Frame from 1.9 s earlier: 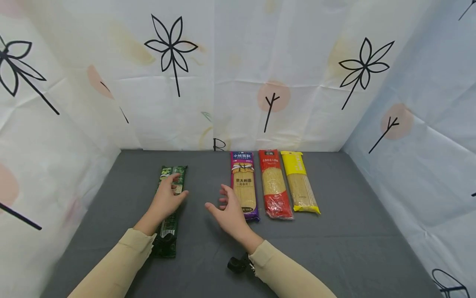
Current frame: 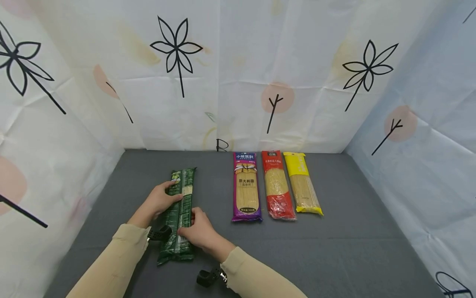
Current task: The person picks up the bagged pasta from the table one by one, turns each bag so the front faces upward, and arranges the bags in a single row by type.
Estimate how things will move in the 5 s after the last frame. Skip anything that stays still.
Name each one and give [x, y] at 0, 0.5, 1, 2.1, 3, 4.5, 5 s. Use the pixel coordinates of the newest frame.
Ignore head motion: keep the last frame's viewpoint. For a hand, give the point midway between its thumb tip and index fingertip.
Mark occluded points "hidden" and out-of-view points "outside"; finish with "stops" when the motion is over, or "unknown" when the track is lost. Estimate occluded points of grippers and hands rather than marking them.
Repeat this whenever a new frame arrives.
green pasta bag: [179, 214] [186, 208] [198, 201] [198, 179] [193, 184] [206, 197] [211, 198]
left hand: [178, 189] [178, 181] [187, 177] [194, 166] [181, 172] [199, 176] [207, 190]
right hand: [181, 222] [189, 213] [199, 205] [201, 197] [192, 206] [215, 203] [216, 200]

